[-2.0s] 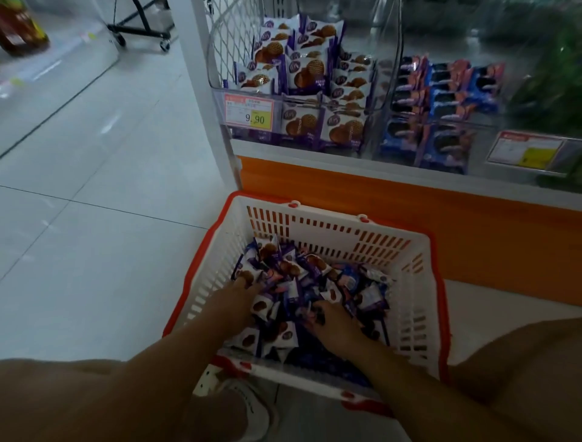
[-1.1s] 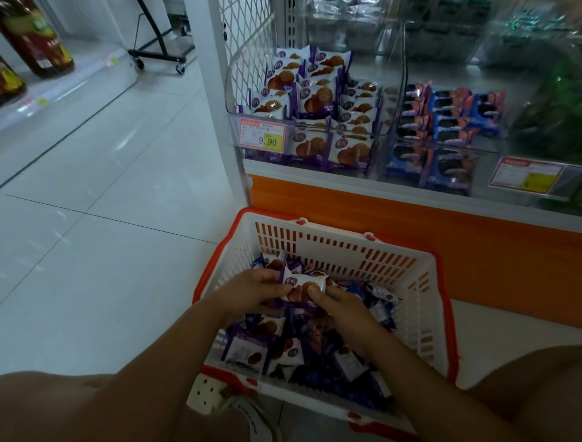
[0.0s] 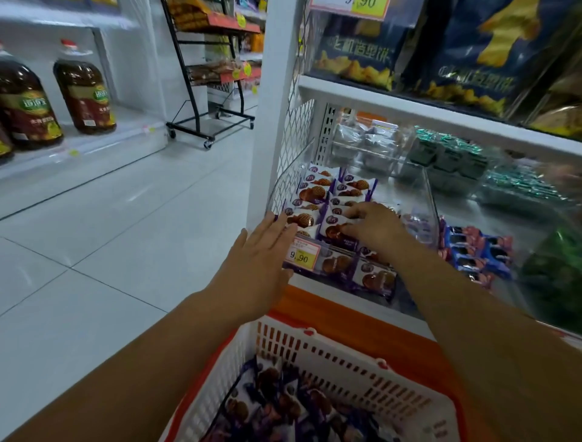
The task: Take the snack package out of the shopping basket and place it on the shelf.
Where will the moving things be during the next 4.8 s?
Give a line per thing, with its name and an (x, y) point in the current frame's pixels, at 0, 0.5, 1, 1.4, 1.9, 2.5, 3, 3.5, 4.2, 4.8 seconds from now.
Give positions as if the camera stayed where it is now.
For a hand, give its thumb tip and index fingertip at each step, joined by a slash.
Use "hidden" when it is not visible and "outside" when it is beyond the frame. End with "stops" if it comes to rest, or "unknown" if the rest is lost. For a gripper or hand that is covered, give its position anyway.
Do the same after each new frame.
purple and white cookie packet: hidden hidden outside outside (312, 422) (370, 212) (339, 256) (347, 264) stops
left hand: (295, 263)/(296, 214) (302, 370)/(314, 342) outside outside (302, 427)/(305, 420) (309, 272)/(307, 220) (300, 279)/(306, 233) outside outside outside
right hand: (341, 227)/(345, 214) (340, 328)/(335, 315) outside outside/(302, 415) (316, 439)/(314, 421) (377, 216)/(380, 198) (342, 240)/(342, 225) outside outside outside

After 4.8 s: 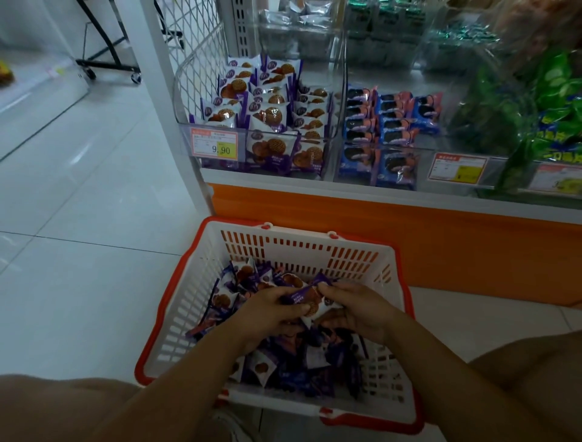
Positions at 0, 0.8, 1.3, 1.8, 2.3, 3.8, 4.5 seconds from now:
purple and white cookie packet: (314, 301) (303, 80) (311, 67) stops
purple and white cookie packet: hidden hidden hidden hidden hidden (307, 287) (303, 46)
left hand: (311, 305)/(309, 292) (272, 126)/(278, 103) (253, 101)/(267, 94) (254, 97)/(266, 80) (282, 255)/(288, 237) (299, 283)/(302, 275) (253, 109)/(257, 81)
right hand: (318, 285)/(310, 291) (315, 86)/(313, 58) (314, 68)/(315, 56) (307, 59)/(311, 39) (336, 228)/(334, 227) (316, 274)/(310, 268) (308, 44)/(315, 26)

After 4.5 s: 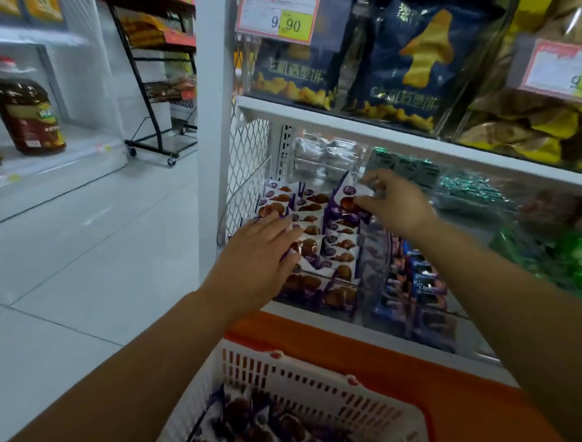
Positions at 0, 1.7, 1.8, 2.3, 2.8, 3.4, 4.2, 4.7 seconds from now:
purple and white cookie packet: (350, 198) (345, 216) stops
purple and white cookie packet: hidden hidden hidden outside outside (353, 222) (340, 228) (346, 240)
left hand: (298, 250)/(304, 222) outside outside outside/(314, 440) (305, 438)/(302, 421) (303, 273)/(307, 235) (284, 280)/(292, 242) outside

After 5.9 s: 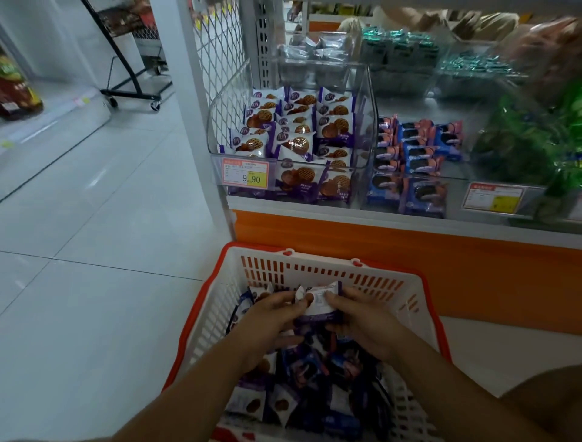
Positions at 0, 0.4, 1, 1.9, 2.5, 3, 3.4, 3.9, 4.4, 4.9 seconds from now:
purple and white cookie packet: (317, 302) (314, 293) (304, 285) (316, 266) (334, 124) (333, 138) stops
purple and white cookie packet: hidden hidden hidden hidden hidden hidden hidden (287, 318) (302, 311) (316, 294)
left hand: (308, 295)/(308, 292) (295, 281)/(299, 276) (298, 292)/(293, 262) (312, 264)/(313, 254) (295, 160)/(298, 135) (288, 171)/(289, 141) (277, 339)/(287, 307) (271, 354)/(283, 324) (302, 305)/(304, 303) (308, 298)/(312, 289)
right hand: (324, 294)/(314, 287) (324, 291)/(315, 282) (322, 289)/(320, 266) (321, 261)/(313, 249) (332, 122)/(336, 109) (332, 91)/(328, 76) (333, 326)/(325, 317) (302, 333)/(306, 306) (298, 323)/(303, 287) (320, 298)/(319, 286)

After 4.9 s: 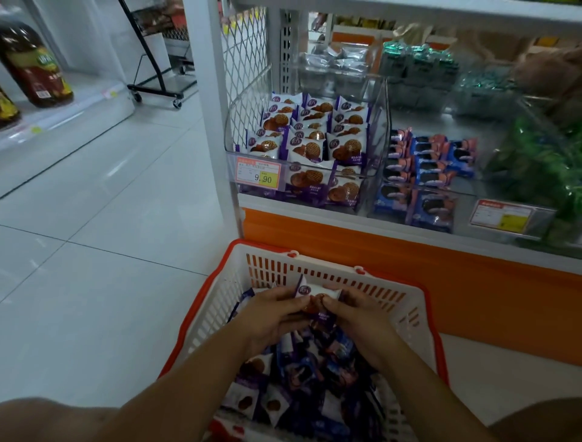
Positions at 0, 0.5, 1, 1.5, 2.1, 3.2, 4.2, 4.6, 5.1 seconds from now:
purple and white cookie packet: (317, 297) (353, 149) (347, 154) stops
purple and white cookie packet: hidden hidden hidden hidden hidden hidden (314, 324) (310, 315) (319, 296)
left hand: (309, 299)/(314, 291) (317, 165)/(322, 138) (298, 177)/(300, 145) (293, 267)/(298, 245) (265, 339)/(266, 311) (266, 315)/(267, 303) (279, 320)/(280, 307) (302, 301)/(308, 296) (318, 299)/(320, 285)
right hand: (320, 300)/(321, 289) (357, 143)/(357, 119) (346, 150)/(341, 138) (323, 270)/(318, 262) (288, 320)/(295, 307) (299, 345)/(292, 311) (301, 323)/(304, 330) (318, 288)/(307, 298) (329, 282)/(321, 285)

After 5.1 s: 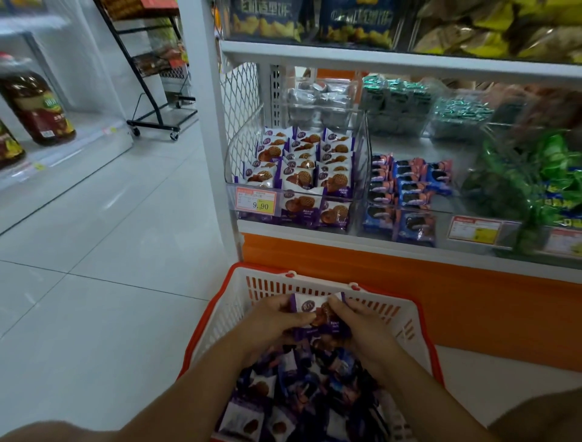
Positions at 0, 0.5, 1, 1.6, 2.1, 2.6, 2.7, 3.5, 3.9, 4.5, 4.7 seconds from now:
purple and white cookie packet: (317, 313) (332, 194) (339, 174) (332, 192) (331, 202) (335, 204) (335, 204) (335, 204) (335, 204) (335, 204) hidden
blue and pink cookie packet: hidden hidden hidden hidden hidden hidden hidden (321, 347) (341, 330) (398, 247) (460, 170)
left hand: (316, 314)/(317, 302) (325, 202)/(326, 183) (292, 179)/(293, 183) (279, 180)/(283, 173) (279, 187)/(286, 183) (303, 313)/(310, 307) (286, 368)/(298, 356) (325, 353)/(320, 342) (337, 334)/(337, 327) (392, 248)/(390, 228) (391, 184)/(393, 155)
right hand: (325, 298)/(318, 301) (340, 196)/(331, 179) (338, 165)/(336, 151) (330, 185)/(331, 179) (330, 188)/(328, 188) (330, 330)/(316, 323) (346, 369)/(334, 352) (324, 357)/(322, 349) (355, 331)/(344, 324) (404, 248)/(402, 237) (462, 176)/(461, 165)

